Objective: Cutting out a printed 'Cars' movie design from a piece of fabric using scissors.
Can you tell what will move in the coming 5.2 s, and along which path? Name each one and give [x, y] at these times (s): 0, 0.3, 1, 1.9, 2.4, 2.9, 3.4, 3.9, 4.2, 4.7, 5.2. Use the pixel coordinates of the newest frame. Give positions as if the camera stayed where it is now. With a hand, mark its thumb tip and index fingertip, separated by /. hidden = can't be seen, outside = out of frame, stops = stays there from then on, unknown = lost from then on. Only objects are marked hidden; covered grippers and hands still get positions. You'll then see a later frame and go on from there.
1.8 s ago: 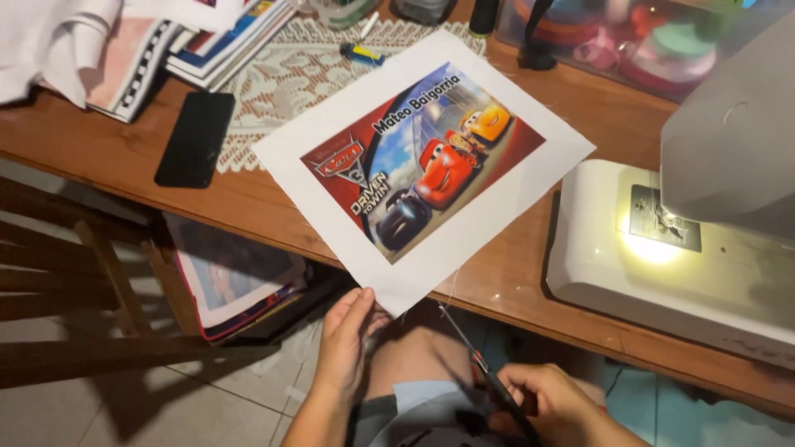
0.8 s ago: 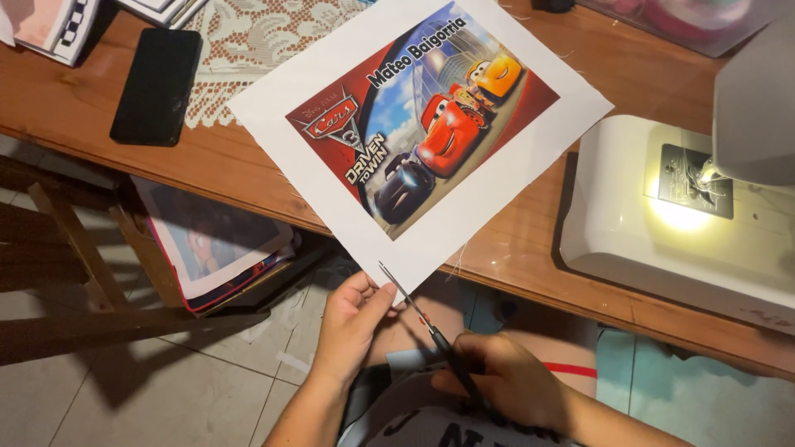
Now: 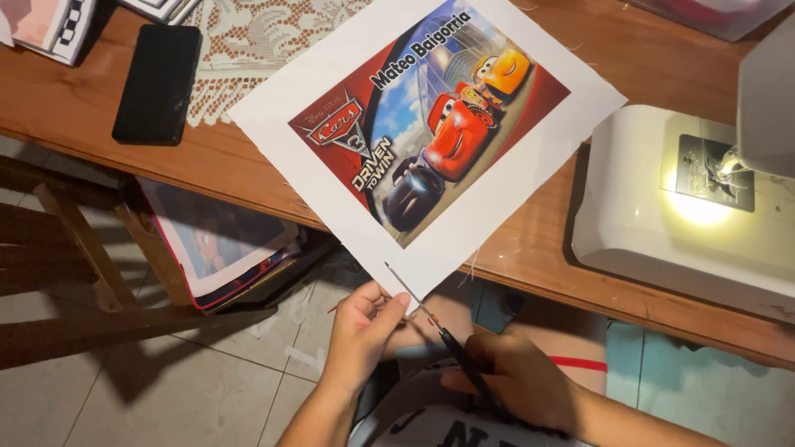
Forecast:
white fabric with Cars print: [427, 122] [428, 124] [429, 136] [429, 147] [430, 146] [427, 151] [426, 155] [428, 163] [429, 166] stops
black-handled scissors: [441, 330] [436, 326] [425, 319] [409, 306] [400, 300] [389, 297] [377, 291] [365, 285] [353, 278] [339, 270] [326, 260]
left hand: [404, 296]/[409, 303] [410, 306]/[416, 305] [420, 319]/[425, 319] [425, 321]/[439, 317] [426, 324]/[432, 323] [426, 328]/[429, 329] [433, 332]/[431, 338] unknown
right hand: [446, 379]/[485, 383] [440, 372]/[476, 377] [431, 372]/[474, 364] [421, 361]/[434, 343] [409, 357]/[444, 350] [398, 347]/[443, 341] [383, 343]/[436, 333] [368, 334]/[428, 322] [352, 327]/[417, 314] [342, 316]/[407, 308] [329, 311]/[393, 304]

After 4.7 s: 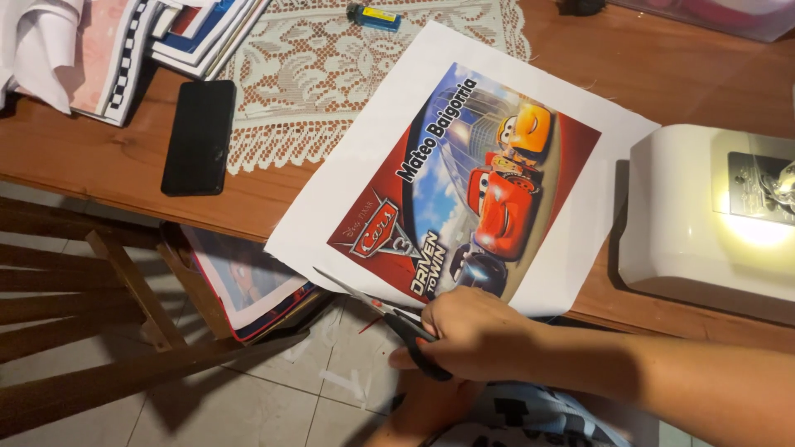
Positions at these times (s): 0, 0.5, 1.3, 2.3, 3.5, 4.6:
black-handled scissors: [386, 314] [374, 306] [349, 298] [328, 289] [378, 193] [437, 330]
first white fabric offcut strip: hidden hidden [472, 361] [455, 349] [399, 335] hidden
left hand: [469, 366]/[455, 347] [485, 368]/[474, 331] [500, 371]/[469, 379] [497, 374]/[494, 369] [355, 333]/[355, 329] [457, 276]/[461, 221]
right hand: [393, 361]/[459, 350] [380, 358]/[445, 348] [346, 347]/[419, 352] [323, 332]/[386, 344] [412, 224]/[432, 206] [465, 349]/[438, 322]

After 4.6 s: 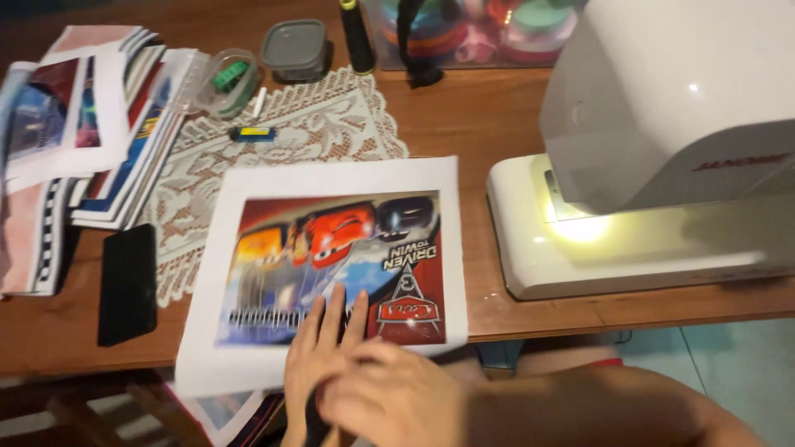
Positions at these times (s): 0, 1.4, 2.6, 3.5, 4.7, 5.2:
white fabric with Cars print: [332, 271] [333, 243] [315, 261] [320, 258] [326, 248] [322, 253]
black-handled scissors: [318, 410] [508, 405] [402, 445] [404, 443] [382, 421] [374, 421]
left hand: [367, 340]/[354, 291] [298, 248]/[289, 220] [347, 416]/[355, 406] [354, 414]/[363, 401] [361, 417]/[370, 416] [365, 421]/[372, 417]
right hand: [342, 420]/[324, 401] [533, 439]/[512, 399] outside outside outside outside

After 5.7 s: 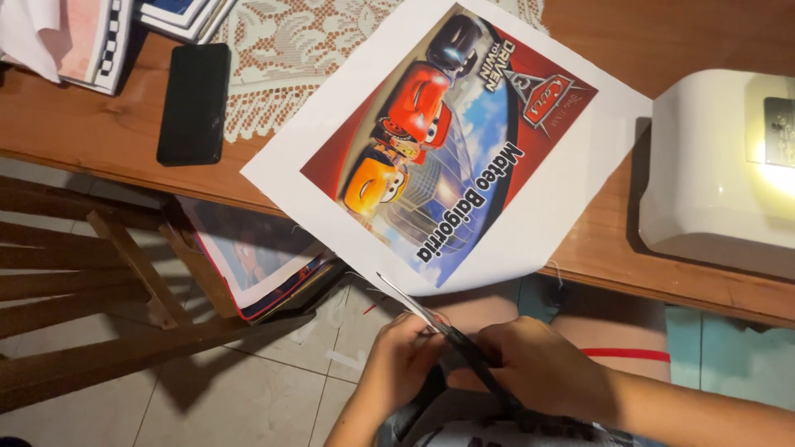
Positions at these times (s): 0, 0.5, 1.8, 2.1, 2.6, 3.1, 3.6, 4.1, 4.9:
white fabric with Cars print: [447, 147] [451, 156] [445, 170] [447, 172] [447, 173] [456, 171] [456, 173] [454, 175] [450, 176]
black-handled scissors: [446, 330] [437, 328] [407, 318] [398, 318] [388, 312] [380, 306] [371, 300] [356, 294] [332, 286]
left hand: [442, 337]/[448, 328] [450, 352]/[457, 349] [471, 356]/[472, 344] [471, 353]/[471, 336] [472, 352]/[469, 325] [472, 351]/[468, 316] [472, 350]/[466, 309] [474, 352]/[463, 319] [483, 352]/[470, 328]
right hand: [455, 380]/[484, 375] [453, 384]/[477, 377] [418, 373]/[468, 364] [402, 378]/[460, 357] [389, 372]/[451, 353] [378, 360]/[449, 342] [368, 353]/[441, 329] [358, 349]/[426, 333] [330, 341]/[404, 324]

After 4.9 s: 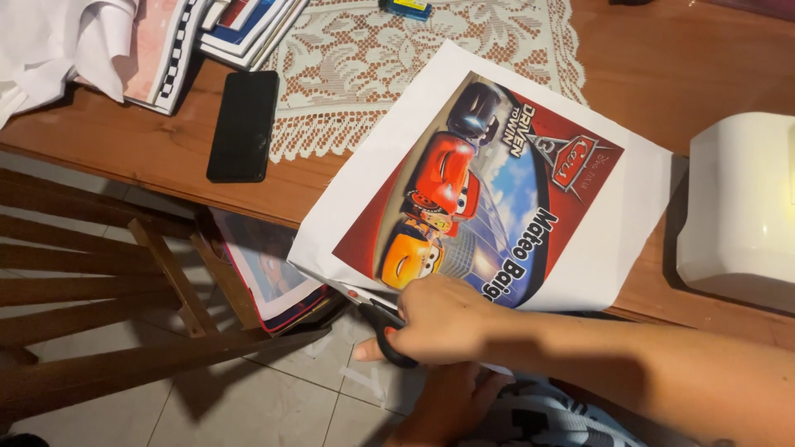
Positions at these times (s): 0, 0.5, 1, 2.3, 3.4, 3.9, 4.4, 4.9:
white fabric with Cars print: [477, 199] [477, 198] [479, 199] [476, 204] [428, 151] [455, 149] [454, 169] [460, 169]
black-handled scissors: [363, 302] [352, 293] [344, 286] [332, 271] [682, 196] [777, 339] [714, 413] [564, 370]
second white fabric offcut strip: [492, 368] [484, 360] [473, 352] [460, 342] hidden hidden hidden hidden
left hand: [504, 377]/[491, 351] [508, 377]/[501, 370] [506, 376]/[508, 375] [509, 377]/[503, 380] [496, 224]/[475, 169] [557, 177]/[526, 130] [409, 307]/[390, 298] [495, 326]/[494, 308]
right hand: [358, 356]/[432, 344] [342, 347]/[416, 354] [335, 338]/[407, 347] [333, 318]/[390, 316] [633, 232]/[634, 182] [722, 393]/[702, 346] outside/[641, 426] [579, 425]/[612, 409]

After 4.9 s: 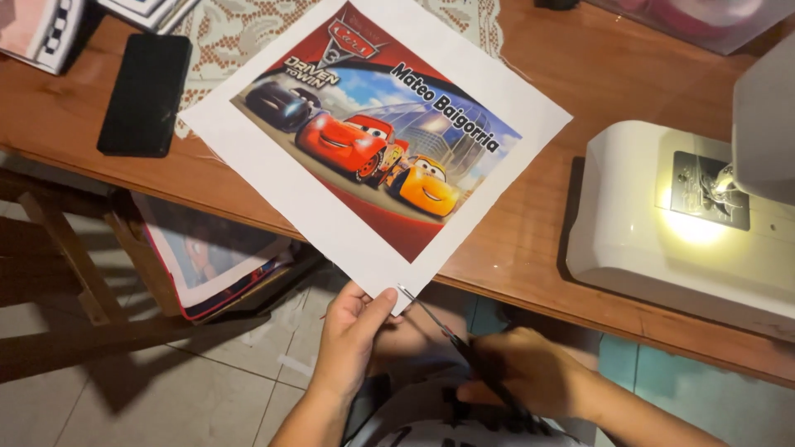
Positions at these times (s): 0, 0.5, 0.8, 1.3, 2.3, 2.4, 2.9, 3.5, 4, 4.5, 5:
white fabric with Cars print: [374, 132] [376, 132] [376, 133] [378, 134] [386, 145] [391, 145] [393, 148] [403, 159] [405, 162] [403, 165] [404, 172]
black-handled scissors: [455, 341] [451, 339] [451, 340] [455, 344] [456, 345] [455, 343] [447, 335] [450, 344] [439, 339] [426, 332] [425, 332]
left hand: [391, 292]/[396, 277] [401, 297]/[410, 290] [401, 300]/[411, 293] [402, 302]/[412, 291] [405, 305]/[414, 299] [409, 307]/[414, 311] [412, 312]/[412, 322] [391, 300]/[401, 299] [392, 306]/[397, 308] [392, 309]/[398, 315] [394, 313]/[398, 317]
right hand: [460, 394]/[493, 380] [451, 392]/[492, 382] [451, 393]/[491, 387] [453, 396]/[498, 389] [454, 396]/[504, 388] [452, 398]/[498, 387] [449, 390]/[494, 382] [448, 395]/[491, 390] [441, 391]/[487, 383] [425, 383]/[467, 373] [426, 382]/[470, 371]

